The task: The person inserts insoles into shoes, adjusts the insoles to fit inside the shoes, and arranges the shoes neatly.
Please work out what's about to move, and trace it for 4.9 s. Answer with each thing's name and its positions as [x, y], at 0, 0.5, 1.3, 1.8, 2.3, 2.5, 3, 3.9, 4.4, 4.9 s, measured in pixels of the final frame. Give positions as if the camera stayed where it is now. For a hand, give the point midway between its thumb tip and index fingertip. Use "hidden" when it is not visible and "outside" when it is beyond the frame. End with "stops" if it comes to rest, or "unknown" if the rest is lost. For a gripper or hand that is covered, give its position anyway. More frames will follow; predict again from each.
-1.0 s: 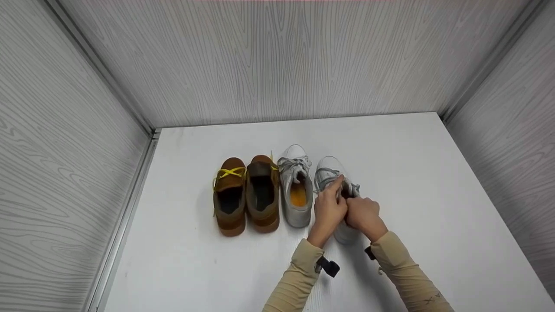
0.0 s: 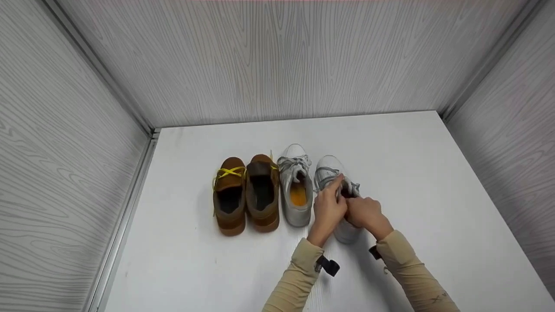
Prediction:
white sneaker with grey laces: [337, 194] [338, 194] [339, 194] [340, 195] [341, 195] [341, 193] [334, 184] [325, 180] stops
left hand: [338, 180] [337, 180] [337, 183] [334, 194] [333, 192] [333, 189] [328, 181] [325, 184] [325, 185] [296, 178]
right hand: [344, 207] [344, 205] [348, 198] [354, 200] [355, 199] [354, 197] [346, 184] [335, 180] [335, 183] [335, 178]

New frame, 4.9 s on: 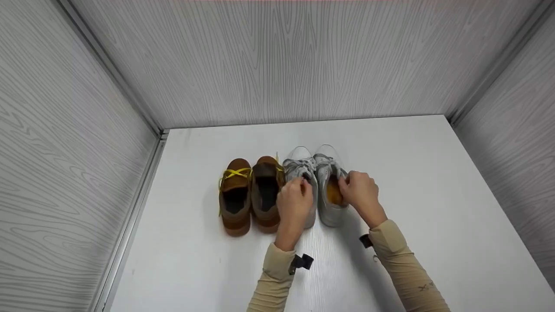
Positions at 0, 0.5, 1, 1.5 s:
left hand: [301, 180] [252, 183] [251, 191] [251, 191]
right hand: [340, 181] [326, 183] [317, 186] [313, 190]

